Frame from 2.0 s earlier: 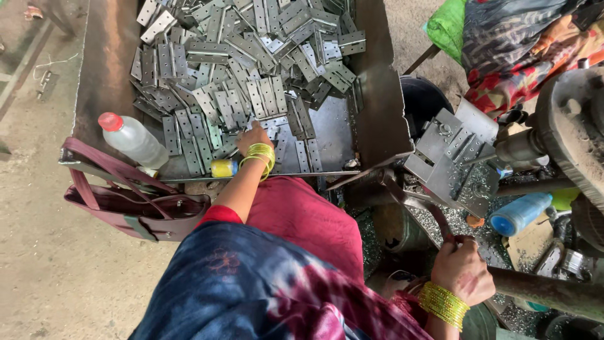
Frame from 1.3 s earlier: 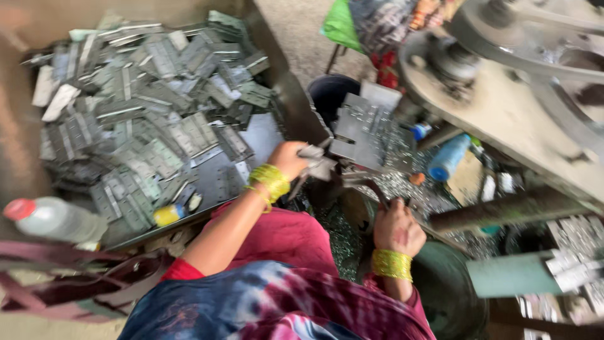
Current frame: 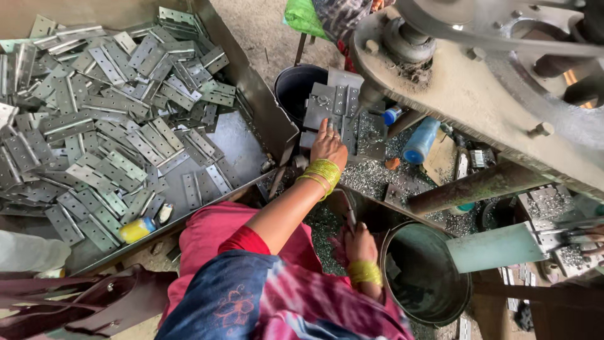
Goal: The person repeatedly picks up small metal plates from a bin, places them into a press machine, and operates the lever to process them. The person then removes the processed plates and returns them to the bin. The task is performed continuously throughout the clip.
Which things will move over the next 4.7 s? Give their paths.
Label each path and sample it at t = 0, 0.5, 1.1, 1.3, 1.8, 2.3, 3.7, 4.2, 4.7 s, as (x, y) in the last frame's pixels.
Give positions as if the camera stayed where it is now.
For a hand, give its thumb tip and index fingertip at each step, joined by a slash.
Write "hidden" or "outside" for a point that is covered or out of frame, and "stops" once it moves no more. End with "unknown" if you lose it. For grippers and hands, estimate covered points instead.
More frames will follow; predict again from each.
steel hinge plate: (345, 104) (346, 103) (347, 96) (346, 94) (346, 85) (346, 79) hidden hidden hidden
steel hinge plate: hidden hidden hidden hidden hidden hidden (338, 128) (338, 116) (339, 111)
left hand: (340, 150)/(335, 148) (339, 152)/(334, 150) (342, 139)/(336, 139) (340, 140)/(334, 135) (338, 130)/(336, 123) (341, 120)/(339, 111) (340, 142)/(338, 136) (342, 139)/(339, 133) (340, 132)/(340, 126)
right hand: (349, 224)/(359, 223) (346, 226)/(356, 228) (348, 219)/(359, 220) (346, 219)/(357, 220) (344, 226)/(354, 222) (343, 227)/(354, 226) (353, 209)/(366, 206) (348, 222)/(359, 220) (347, 223)/(358, 223)

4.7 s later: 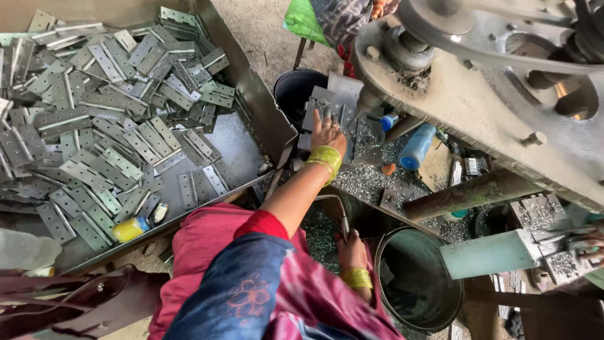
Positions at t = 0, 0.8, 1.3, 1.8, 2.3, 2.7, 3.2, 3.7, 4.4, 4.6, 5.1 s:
bent metal lever handle: (340, 205) (348, 201) (348, 179) (353, 177) (350, 175) (349, 182) (346, 188) (345, 202) (335, 204) (336, 205) (342, 201)
steel hinge plate: hidden hidden hidden (192, 148) (207, 161) (335, 144) (341, 114) (344, 108) (344, 101) (337, 110) (343, 95)
left hand: (338, 136)/(337, 131) (327, 146)/(329, 137) (199, 162)/(181, 148) (205, 157)/(193, 153) (210, 158)/(211, 154) (330, 155)/(330, 146) (335, 161)/(330, 157) (334, 155)/(334, 146) (332, 149)/(330, 144) (326, 143)/(324, 139) (332, 137)/(331, 131)
right hand: (343, 227)/(354, 227) (359, 219)/(361, 219) (391, 183)/(388, 182) (388, 170)/(390, 171) (375, 172)/(380, 170) (363, 186)/(369, 187) (345, 207)/(359, 195) (344, 223)/(355, 223) (337, 226)/(346, 228) (335, 227)/(342, 230) (340, 225)/(349, 224)

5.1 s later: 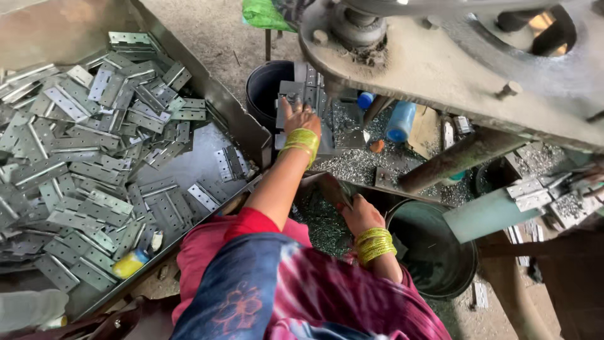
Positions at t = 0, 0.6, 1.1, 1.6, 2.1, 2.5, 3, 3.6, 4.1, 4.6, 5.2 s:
bent metal lever handle: (338, 187) (334, 173) (342, 176) (338, 177) (332, 174) (333, 194) (334, 191) (341, 186) (343, 177) (344, 180) (332, 164)
steel hinge plate: hidden (323, 135) (347, 132) (318, 126) (314, 125) (313, 107) (311, 103) (310, 100) (315, 94) hidden hidden
left hand: (313, 125)/(312, 119) (317, 157)/(318, 149) (344, 129)/(340, 123) (328, 138)/(316, 128) (322, 138)/(313, 123) (320, 135)/(313, 121) (320, 130)/(313, 118) (314, 127)/(314, 115) (320, 115)/(315, 105) (285, 158)/(292, 145) (218, 175)/(218, 177)
right hand: (341, 211)/(351, 208) (350, 173)/(356, 168) (352, 168)/(357, 166) (350, 173)/(356, 171) (339, 183)/(348, 176) (336, 216)/(347, 216) (341, 217)/(351, 214) (341, 211)/(352, 209) (350, 203)/(360, 199) (352, 203)/(366, 200) (338, 184)/(342, 178)

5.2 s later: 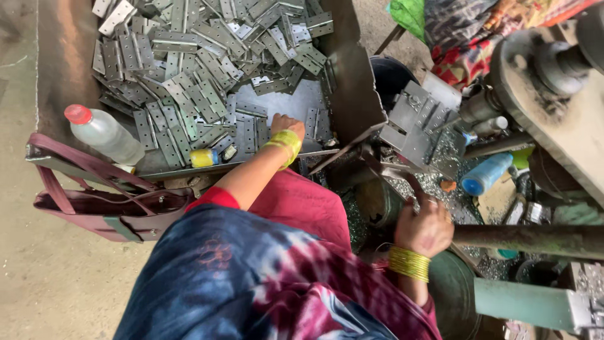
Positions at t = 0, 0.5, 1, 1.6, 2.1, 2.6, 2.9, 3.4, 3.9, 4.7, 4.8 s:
bent metal lever handle: (411, 179) (423, 183) (412, 188) (389, 204) (389, 204) (397, 203) (387, 204) (408, 185) (409, 187) (395, 207) (393, 206)
steel hinge plate: (281, 134) (362, 184) (424, 117) (432, 107) (439, 101) (439, 93) (444, 88) hidden hidden hidden hidden
steel hinge plate: hidden hidden hidden hidden hidden hidden hidden (433, 146) (408, 142) (418, 129) (417, 127)
left hand: (296, 130)/(294, 131) (340, 184)/(346, 176) (410, 163)/(399, 155) (404, 153)/(403, 143) (410, 139)/(409, 130) (413, 137)/(410, 130) (416, 129)/(414, 122) (421, 149)/(426, 148) (399, 155)/(399, 145) (412, 143)/(411, 134) (410, 146)/(408, 141)
right hand: (408, 200)/(414, 197) (371, 185)/(367, 180) (414, 208)/(419, 204) (385, 232)/(394, 232) (386, 230)/(399, 231) (390, 228)/(398, 231) (380, 233)/(390, 235) (411, 212)/(416, 209) (416, 209)/(422, 206) (389, 230)/(397, 231) (385, 231)/(394, 233)

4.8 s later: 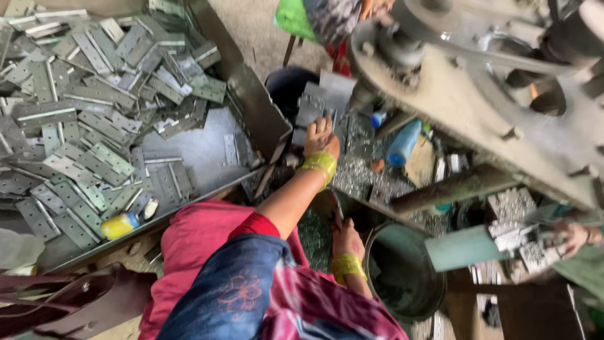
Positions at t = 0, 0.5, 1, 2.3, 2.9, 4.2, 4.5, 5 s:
bent metal lever handle: (335, 200) (340, 189) (337, 202) (351, 171) (343, 172) (337, 193) (335, 199) (340, 197)
steel hinge plate: (330, 123) (332, 111) (333, 107) hidden hidden hidden hidden hidden
steel hinge plate: hidden hidden hidden (183, 176) (188, 177) (333, 108) (335, 104) (339, 94)
left hand: (330, 141)/(327, 138) (330, 136)/(328, 133) (333, 130)/(326, 126) (190, 177)/(187, 169) (185, 169)/(178, 164) (329, 155)/(323, 155) (330, 146)/(327, 145) (327, 137)/(326, 134)
right hand: (337, 226)/(346, 225) (342, 217)/(351, 212) (340, 227)/(349, 221) (270, 218)/(267, 206) (360, 192)/(366, 191) (346, 221)/(352, 208) (345, 225)/(351, 217) (343, 222)/(351, 218)

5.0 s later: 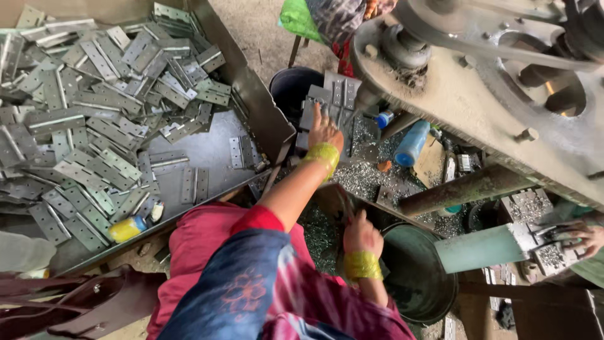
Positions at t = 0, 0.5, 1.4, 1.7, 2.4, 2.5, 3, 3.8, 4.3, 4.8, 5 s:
bent metal lever handle: (346, 198) (345, 195) (351, 184) (347, 183) (347, 196) (340, 207) (339, 202) (337, 182) (325, 182) (348, 180) (348, 180)
steel hinge plate: (343, 94) (341, 88) (342, 80) (342, 80) hidden hidden hidden hidden hidden hidden hidden
steel hinge plate: hidden hidden (358, 127) (334, 140) (338, 125) (337, 122) (331, 115) hidden hidden hidden hidden
steel hinge plate: (194, 185) (194, 185) (194, 185) (194, 185) (194, 185) (194, 185) (194, 185) (194, 185) (186, 180) (308, 192) (330, 145)
left hand: (332, 138)/(331, 134) (334, 133)/(333, 120) (352, 141)/(350, 138) (330, 158)/(328, 144) (338, 145)/(334, 138) (337, 143)/(334, 130) (335, 136)/(331, 124) (243, 149)/(244, 151) (202, 177)/(199, 171) (290, 188)/(293, 177) (318, 144)/(316, 131)
right hand: (350, 224)/(357, 220) (348, 226)/(359, 221) (357, 196)/(361, 192) (357, 197)/(362, 197) (352, 224)/(360, 218) (346, 229)/(355, 222) (340, 231)/(351, 229) (363, 202)/(372, 198) (346, 199)/(352, 189) (316, 187)/(314, 178) (343, 170)/(364, 150)

